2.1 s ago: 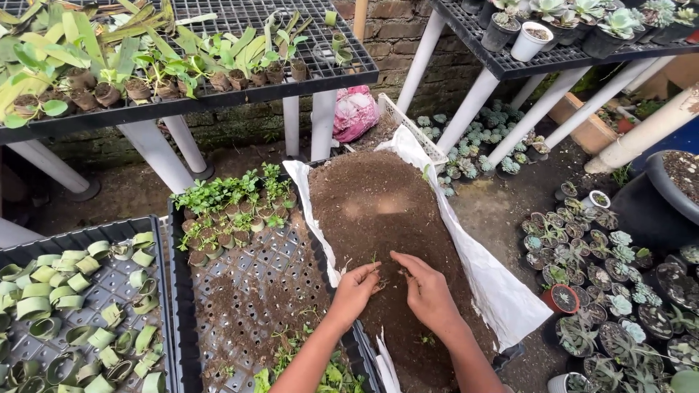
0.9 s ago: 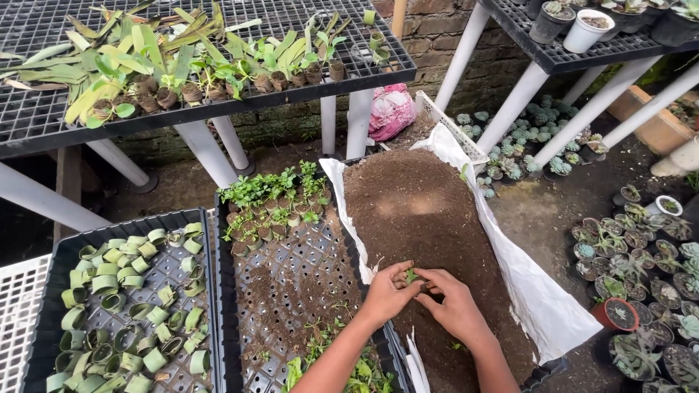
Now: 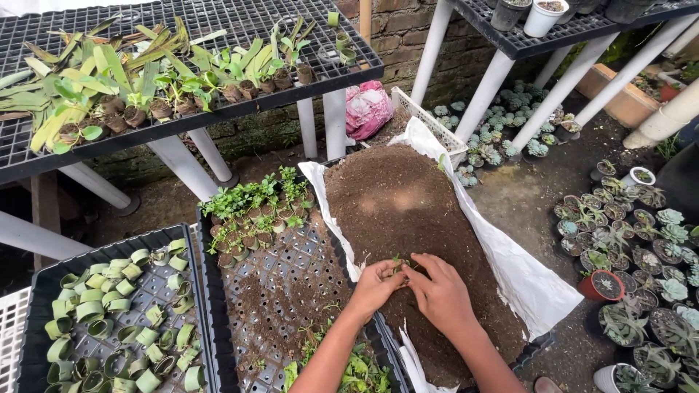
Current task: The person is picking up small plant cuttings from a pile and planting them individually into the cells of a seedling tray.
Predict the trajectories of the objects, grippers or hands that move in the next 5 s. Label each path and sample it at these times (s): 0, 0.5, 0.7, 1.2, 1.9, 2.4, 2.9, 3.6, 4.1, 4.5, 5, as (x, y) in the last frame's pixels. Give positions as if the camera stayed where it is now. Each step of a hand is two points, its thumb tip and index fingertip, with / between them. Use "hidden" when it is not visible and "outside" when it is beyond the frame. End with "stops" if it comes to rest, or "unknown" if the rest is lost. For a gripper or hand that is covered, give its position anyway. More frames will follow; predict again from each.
soil-filled leaf pot with seedling: (402, 272) (401, 270) (402, 273) (353, 279) (270, 239) stops
left hand: (404, 275)/(409, 266) (405, 269)/(402, 277) (409, 274)/(404, 265) (351, 285)/(348, 272) (266, 282)/(262, 267) (266, 280)/(263, 269) (277, 236)/(271, 238) (332, 234)/(345, 232) (186, 305)/(195, 284) (188, 299)/(180, 293) (190, 268)/(196, 283)
right hand: (413, 282)/(405, 266) (403, 288)/(414, 245) (402, 287)/(413, 241) (343, 302)/(342, 250) (267, 249)/(268, 210) (300, 229)/(303, 201) (389, 252)/(389, 240) (390, 250)/(390, 239) (395, 250)/(403, 251) (410, 260)/(405, 248) (416, 323)/(407, 305)

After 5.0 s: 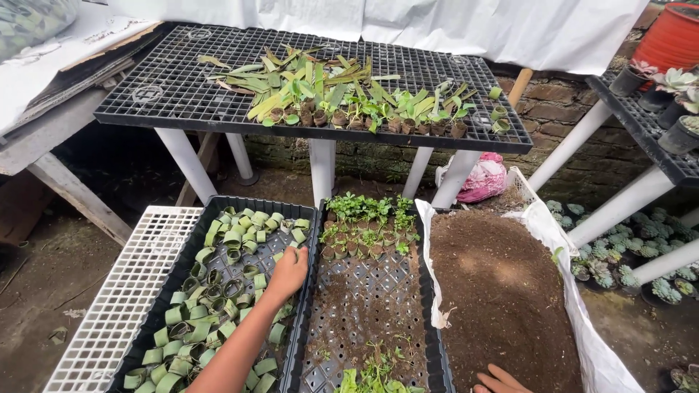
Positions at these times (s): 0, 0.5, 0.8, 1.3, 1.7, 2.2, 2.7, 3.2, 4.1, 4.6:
rolled green leaf ring: hidden hidden hidden (308, 285) (292, 275) (252, 273) (251, 248) (243, 254) (433, 350) (486, 333)
left hand: (304, 247)/(301, 261) (305, 285)/(308, 285) (302, 287)/(307, 290) (312, 287)/(310, 298) (303, 270)/(302, 273) (263, 273)/(251, 299) (255, 255)/(255, 243) (255, 255)/(251, 255) (422, 352)/(421, 350) (394, 351)/(396, 326)
right hand: outside/(469, 381) (463, 373)/(471, 371) (462, 376)/(470, 381) (458, 375)/(467, 377) (460, 372)/(468, 372) (461, 372)/(468, 364) (457, 375)/(464, 364) (483, 367)/(479, 359) (430, 363)/(436, 342) (487, 331)/(486, 330)

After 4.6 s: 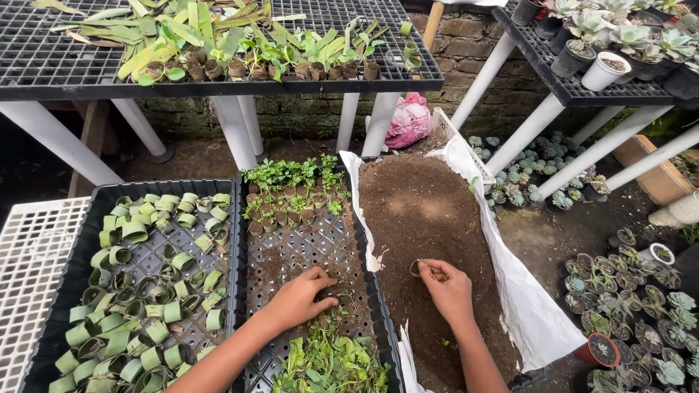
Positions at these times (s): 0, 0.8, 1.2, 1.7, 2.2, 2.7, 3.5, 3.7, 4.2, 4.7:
small green plant cutting: (336, 297) (338, 288) (338, 289) (340, 290) (325, 266) (315, 262) (302, 266) (321, 261) (307, 264) (309, 264)
left hand: (337, 303)/(337, 280) (335, 291)/(338, 293) (332, 294)/(334, 297) (337, 299)/(343, 288) (321, 264)/(333, 260) (321, 266)/(328, 262) (309, 265)/(311, 263) (309, 268)/(315, 259) stops
right hand: (419, 266)/(419, 265) (338, 301)/(336, 291) (348, 293)/(341, 291) (341, 291)/(341, 302) (319, 282)/(321, 273) (323, 273)/(320, 279) (341, 273)/(342, 275) (332, 264)/(329, 266) (317, 261)/(312, 259) (317, 269)/(311, 254)

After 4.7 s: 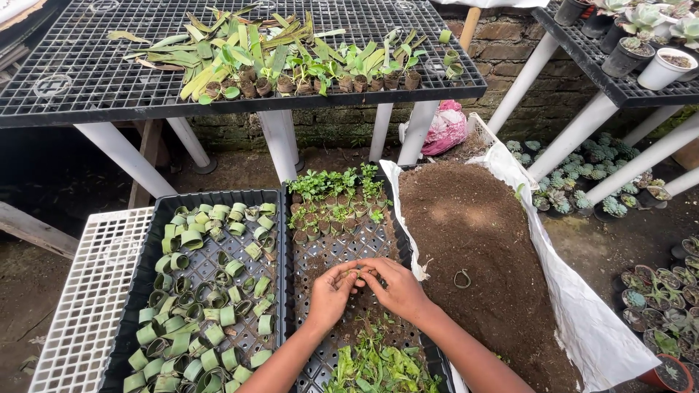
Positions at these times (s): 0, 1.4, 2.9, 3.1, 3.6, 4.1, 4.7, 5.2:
small green plant cutting: (355, 272) (361, 270) (462, 266) (466, 267) (465, 268) (468, 271) (467, 275) (464, 277)
left hand: (355, 278)/(358, 262) (365, 279)/(371, 283) (464, 275)/(466, 276) (468, 273)/(471, 276) (469, 276)/(468, 279) (470, 277)/(467, 283) (462, 279)/(463, 278) (456, 281)/(459, 279)
right hand: (363, 277)/(357, 262) (370, 273)/(367, 268) (463, 287)/(464, 271) (469, 283)/(469, 270) (471, 284)/(468, 278) (490, 307)/(489, 292) (470, 282)/(465, 274) (477, 283)/(470, 268)

